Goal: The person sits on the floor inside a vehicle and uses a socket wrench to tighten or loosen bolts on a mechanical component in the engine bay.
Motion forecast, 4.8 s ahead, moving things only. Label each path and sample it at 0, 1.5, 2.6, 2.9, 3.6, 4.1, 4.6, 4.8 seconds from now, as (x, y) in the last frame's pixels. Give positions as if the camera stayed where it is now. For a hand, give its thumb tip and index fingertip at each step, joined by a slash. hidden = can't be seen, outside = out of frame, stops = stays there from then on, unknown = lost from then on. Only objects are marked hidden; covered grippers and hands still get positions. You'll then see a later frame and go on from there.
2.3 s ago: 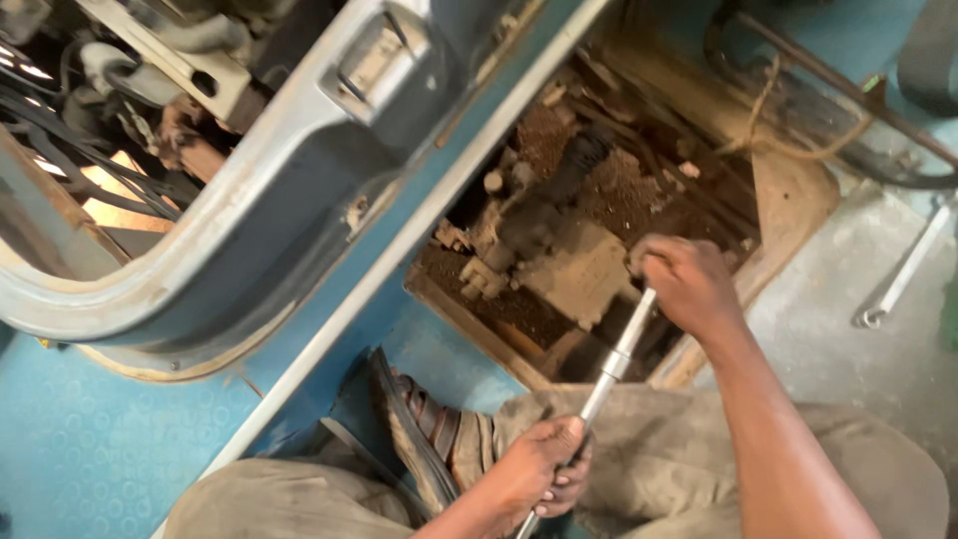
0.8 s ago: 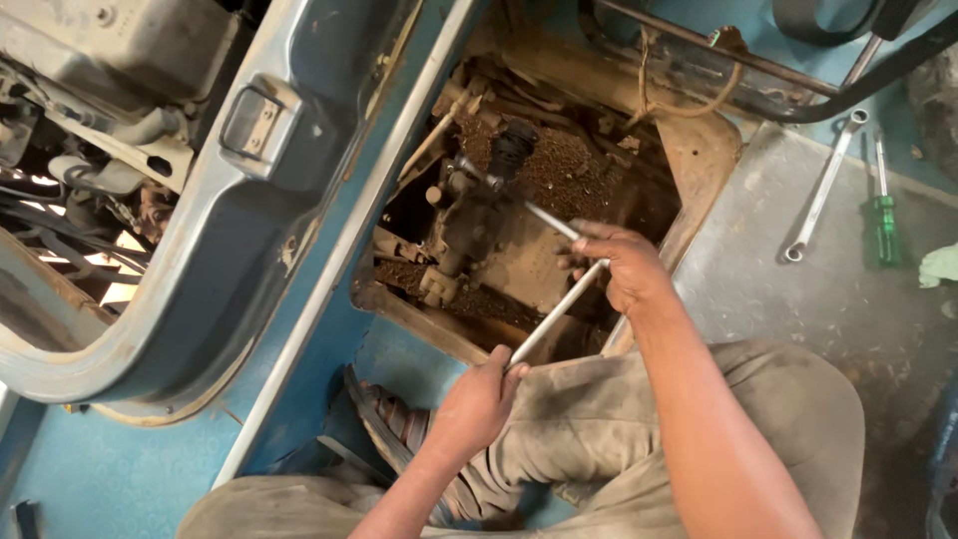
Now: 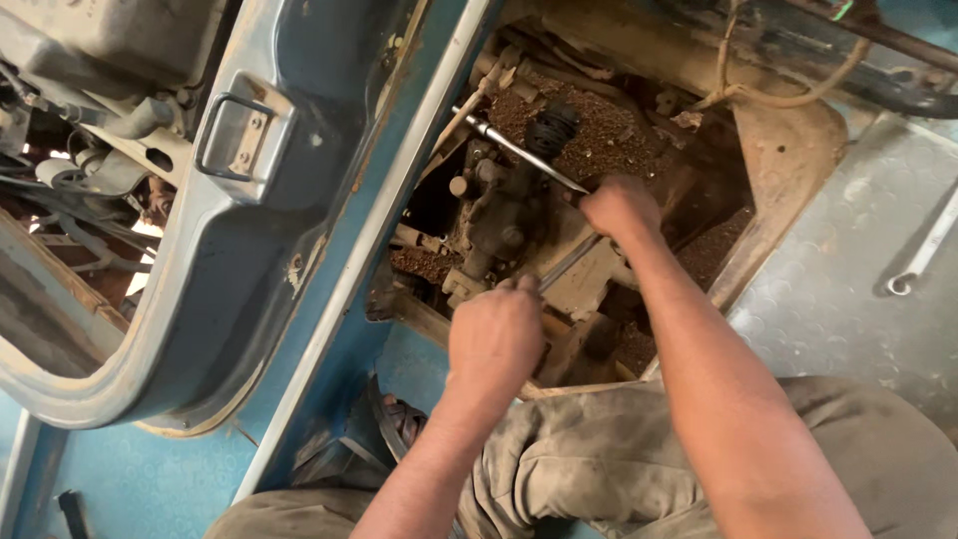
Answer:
tan metal linkage rod: (461, 120) (461, 120) (461, 120) (461, 120) (444, 156) (573, 107) (563, 51) (563, 51)
left hand: (531, 303)/(524, 294) (518, 317)/(512, 304) (526, 372)/(522, 351) (418, 208)/(406, 213) (420, 213)/(391, 227) (639, 195)/(594, 159) (637, 228)/(638, 199) (523, 324)/(549, 343)
right hand: (577, 196)/(601, 203) (570, 206)/(590, 209) (618, 246)/(626, 234) (663, 258)/(676, 244) (699, 250)/(716, 242) (797, 213)/(811, 192) (736, 222)/(751, 201) (595, 234)/(602, 227)

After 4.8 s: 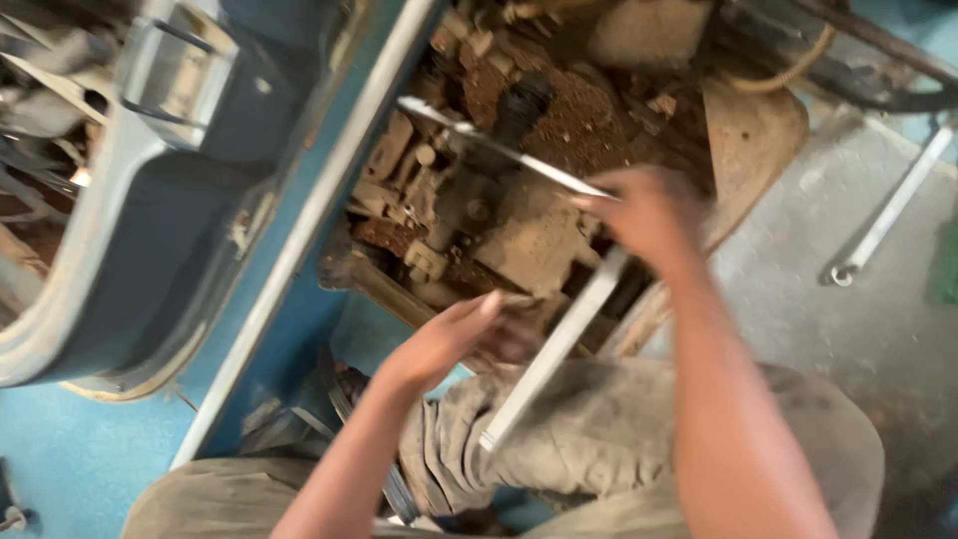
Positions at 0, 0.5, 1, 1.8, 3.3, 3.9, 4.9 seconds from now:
left hand: (500, 294)/(526, 314) (472, 356)/(469, 323) (463, 327)/(465, 308) (479, 314)/(469, 302) (500, 335)/(487, 317) (505, 333)/(490, 308) (511, 327)/(483, 303)
right hand: (578, 203)/(586, 196) (510, 217)/(523, 211) (508, 217)/(533, 234) (512, 213)/(518, 219) (539, 211)/(560, 222) (539, 207)/(555, 200) (540, 207)/(553, 197)

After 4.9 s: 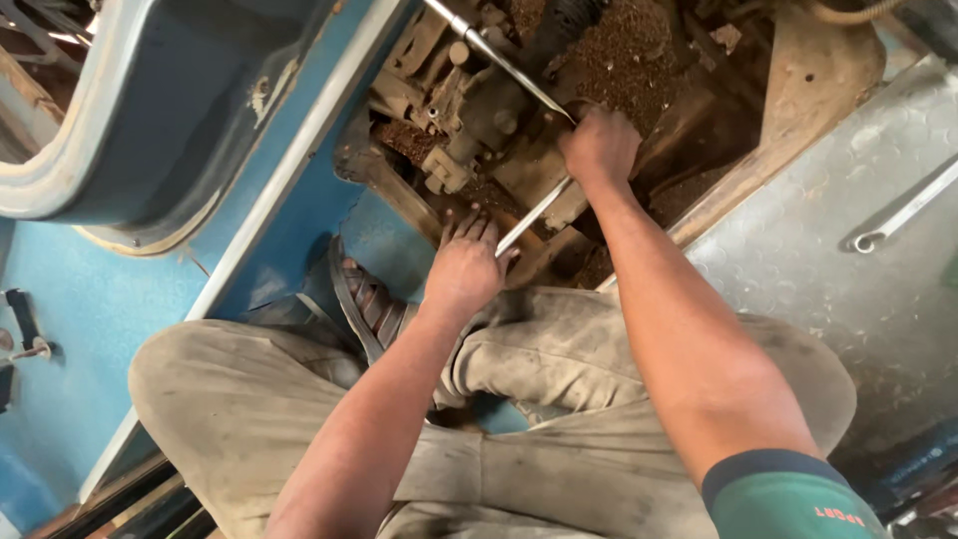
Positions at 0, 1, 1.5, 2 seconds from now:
left hand: (514, 251)/(491, 224) (498, 247)/(483, 247) (505, 246)/(489, 248) (523, 248)/(503, 234)
right hand: (567, 135)/(582, 126) (559, 132)/(582, 130) (565, 124)/(582, 114) (567, 117)/(601, 120)

